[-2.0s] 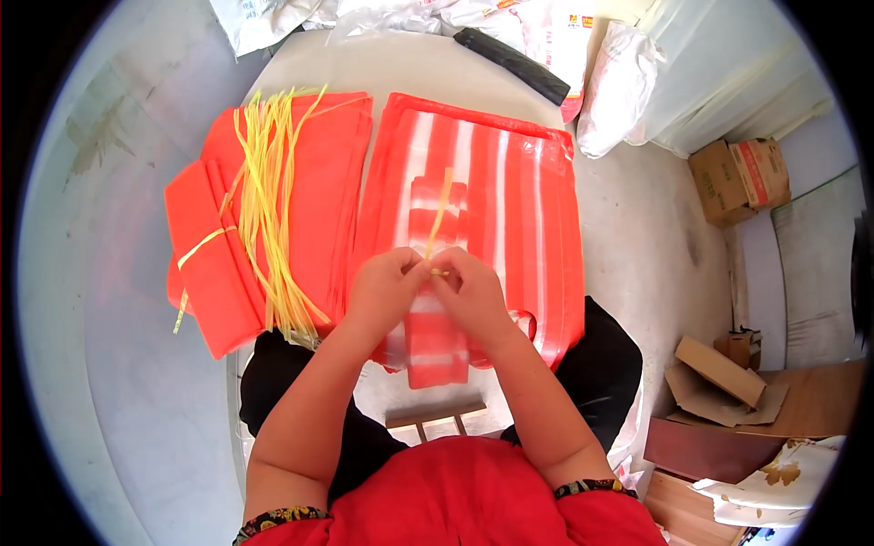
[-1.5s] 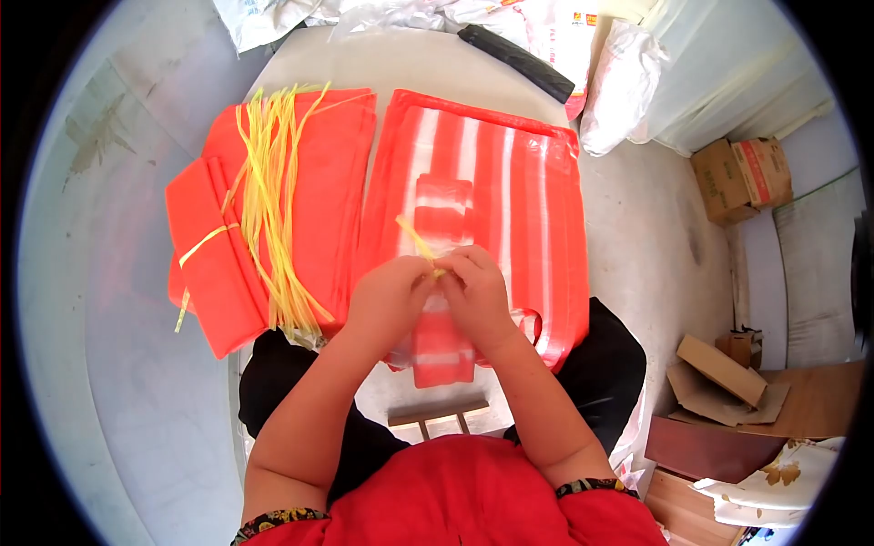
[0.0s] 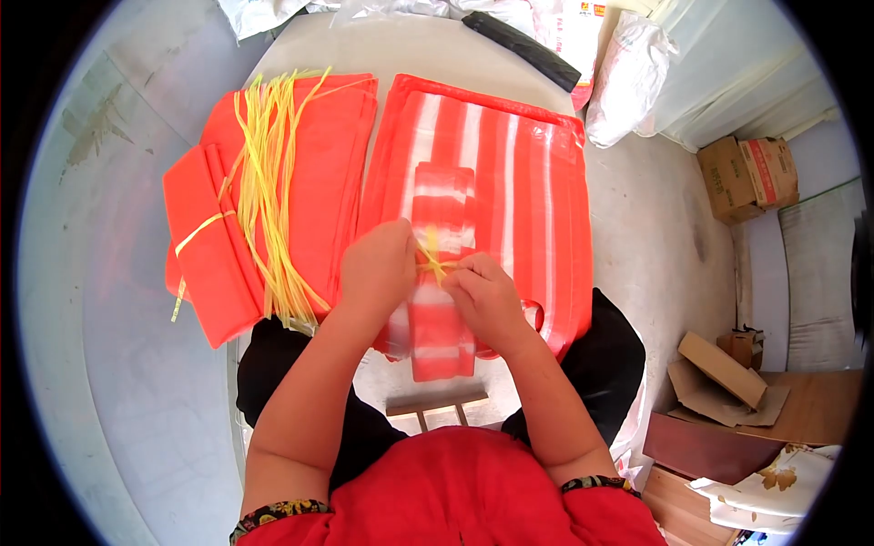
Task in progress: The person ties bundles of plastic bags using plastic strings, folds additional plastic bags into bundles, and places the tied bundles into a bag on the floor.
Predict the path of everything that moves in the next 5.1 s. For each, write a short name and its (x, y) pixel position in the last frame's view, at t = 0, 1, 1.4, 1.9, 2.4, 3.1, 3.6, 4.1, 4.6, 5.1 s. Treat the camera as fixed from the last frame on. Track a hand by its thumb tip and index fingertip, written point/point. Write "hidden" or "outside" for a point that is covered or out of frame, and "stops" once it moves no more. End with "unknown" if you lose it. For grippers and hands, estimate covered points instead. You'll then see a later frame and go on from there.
red and white striped plastic bag bundle: (442, 273) (429, 274) (474, 296) (644, 348) (618, 377) (601, 386) (611, 385) (621, 381) stops
yellow plastic string: (434, 263) (433, 268) (487, 284) (661, 337) (627, 381) (610, 384) (622, 383) (630, 382) stops
left hand: (412, 238)/(402, 245) (415, 268)/(419, 252) (453, 256)/(451, 244) (462, 256)/(460, 213) (462, 262)/(464, 224) stops
right hand: (449, 287)/(451, 281) (443, 312)/(465, 255) (485, 348)/(478, 296) (657, 383)/(659, 342) (619, 413)/(620, 395) (591, 420)/(595, 408) (581, 406)/(607, 385) (602, 384)/(615, 369) (592, 359)/(598, 345) (595, 347)/(595, 340)

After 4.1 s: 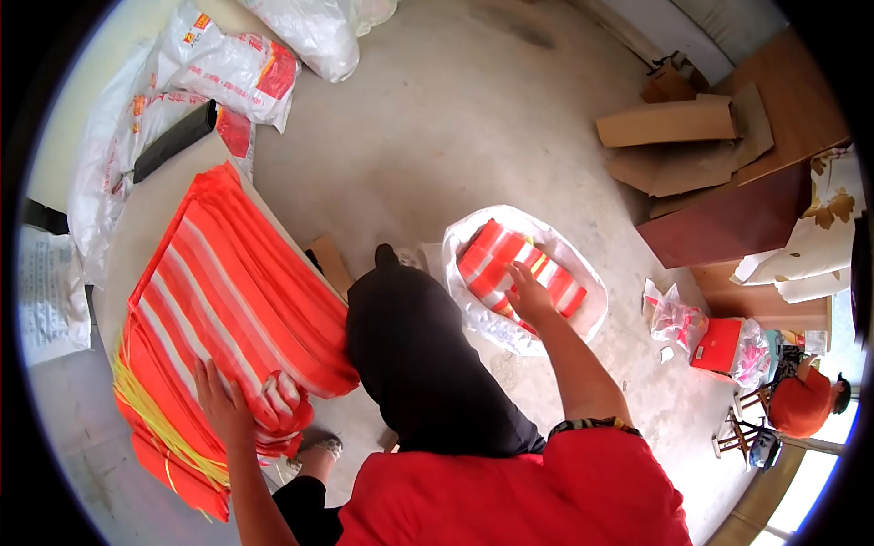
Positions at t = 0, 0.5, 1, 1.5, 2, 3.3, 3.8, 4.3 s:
red and white striped plastic bag bundle: hidden hidden hidden hidden (200, 348) (188, 370) (189, 371) (186, 379)
left hand: (228, 380)/(207, 360) (230, 382)/(208, 360) (231, 385)/(208, 364) (219, 403)/(188, 377) (214, 390)/(189, 364) (173, 417)/(168, 403) (179, 416)/(178, 403) (216, 451)/(196, 420)
right hand: (508, 293)/(509, 266) (474, 281)/(470, 260) (463, 270)/(461, 260) (268, 356)/(233, 336) (238, 363)/(212, 346) (216, 380)/(216, 378) (207, 375)/(209, 376) (229, 422)/(221, 414)

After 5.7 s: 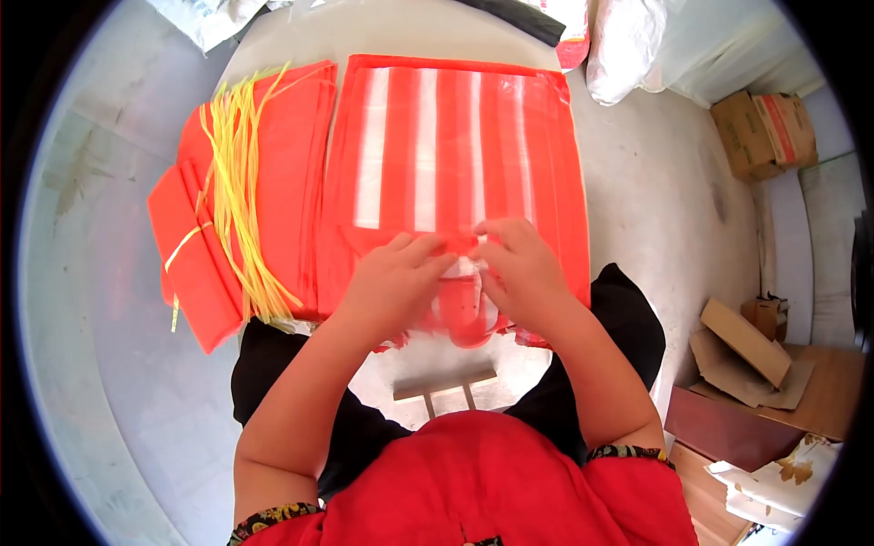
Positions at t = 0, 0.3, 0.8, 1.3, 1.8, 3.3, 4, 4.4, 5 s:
red and white striped plastic bag bundle: (445, 191) (449, 192) (454, 193) (473, 188) (475, 190) (451, 187) (452, 187) (452, 183) (456, 177)
left hand: (430, 283)/(451, 254) (426, 290)/(453, 258) (430, 287)/(458, 262) (422, 272)/(444, 259) (420, 288)/(460, 269) (426, 297)/(451, 277) (422, 295)/(441, 284) (437, 277)/(452, 268) (447, 253)/(442, 248)
right hand: (486, 267)/(477, 252) (480, 304)/(476, 297) (479, 288)/(475, 276) (585, 228)/(571, 206) (577, 299)/(527, 295) (499, 254)/(473, 215) (471, 242)/(462, 212) (462, 247)/(451, 231) (479, 256)/(470, 239)

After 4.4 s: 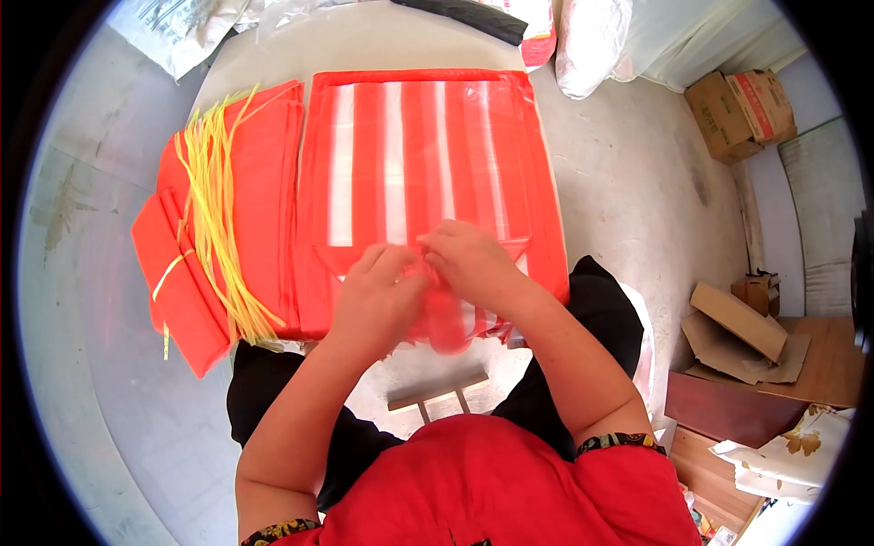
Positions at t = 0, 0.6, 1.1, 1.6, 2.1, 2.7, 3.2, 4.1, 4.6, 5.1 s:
red and white striped plastic bag bundle: (418, 194) (420, 187) (425, 185) (419, 186) (421, 227) (415, 220) (420, 211) (434, 230) (437, 238) (437, 241)
left hand: (410, 288)/(424, 278) (419, 263)/(414, 258) (407, 282)/(415, 254) (367, 270)/(385, 246) (352, 304)/(343, 299) (343, 277)/(334, 273) (363, 304)/(378, 265) (332, 250)/(325, 254) (334, 247)/(327, 250) (394, 281)/(393, 235)
right hand: (434, 255)/(422, 241) (450, 263)/(439, 247) (454, 283)/(438, 262) (462, 268)/(439, 247) (473, 285)/(487, 285) (466, 250)/(471, 233) (492, 285)/(469, 256) (530, 242)/(531, 216) (532, 239)/(526, 223) (490, 265)/(497, 221)

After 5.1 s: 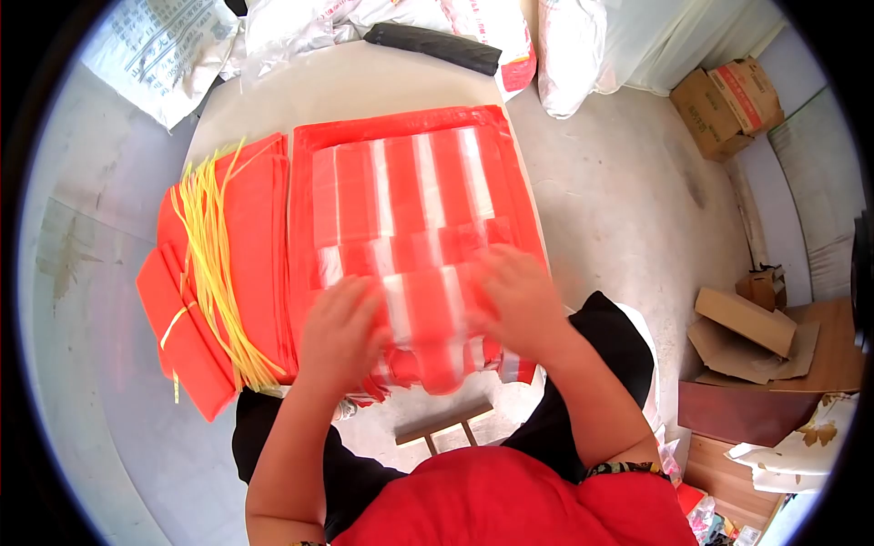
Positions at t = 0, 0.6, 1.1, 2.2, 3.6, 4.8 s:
red and white striped plastic bag bundle: (417, 292) (414, 288) (415, 289) (409, 282) (405, 292) (389, 301)
left hand: (380, 331)/(374, 289) (347, 350)/(355, 295) (324, 348)/(343, 307) (341, 309)/(352, 278) (374, 339)/(381, 291) (364, 407)/(380, 372)
right hand: (471, 310)/(474, 267) (488, 325)/(465, 276) (501, 316)/(471, 276) (485, 281)/(461, 258) (421, 270)/(416, 258) (368, 263)/(367, 212)

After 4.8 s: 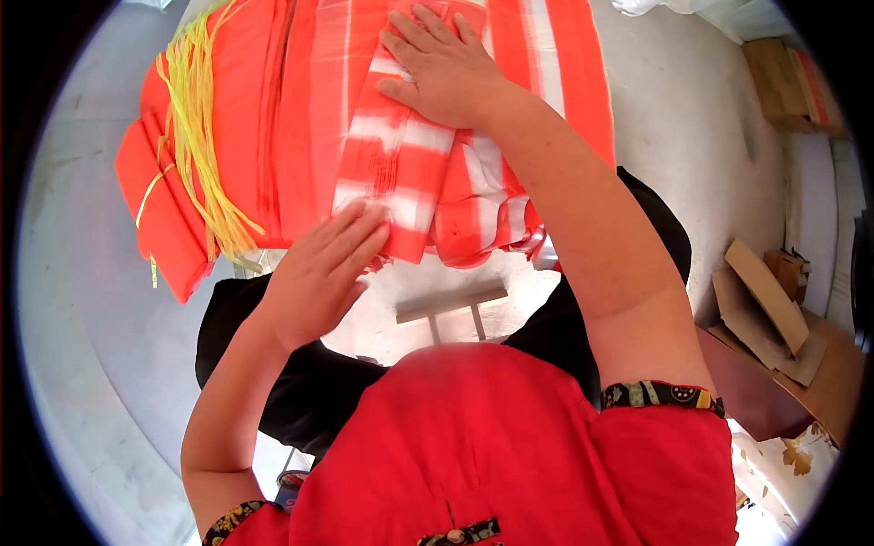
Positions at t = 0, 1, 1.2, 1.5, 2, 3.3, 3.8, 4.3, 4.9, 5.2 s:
red and white striped plastic bag bundle: (407, 136) (395, 117) stops
left hand: (357, 277)/(383, 229) (254, 350)/(239, 321) (272, 357)/(259, 326) (267, 365)/(244, 336) (239, 338)/(231, 326) (243, 347)/(235, 357) (251, 376)/(229, 355) (245, 373)/(245, 371) (263, 383)/(266, 380) (289, 301)/(257, 254)
right hand: (384, 84)/(390, 28) (675, 247)/(670, 228) (679, 257)/(677, 237) (672, 256)/(674, 234) (676, 257)/(679, 238) (686, 264)/(689, 247) (684, 249)/(686, 234) (688, 254)/(689, 241) (688, 251)/(688, 239) (686, 246)/(686, 234)

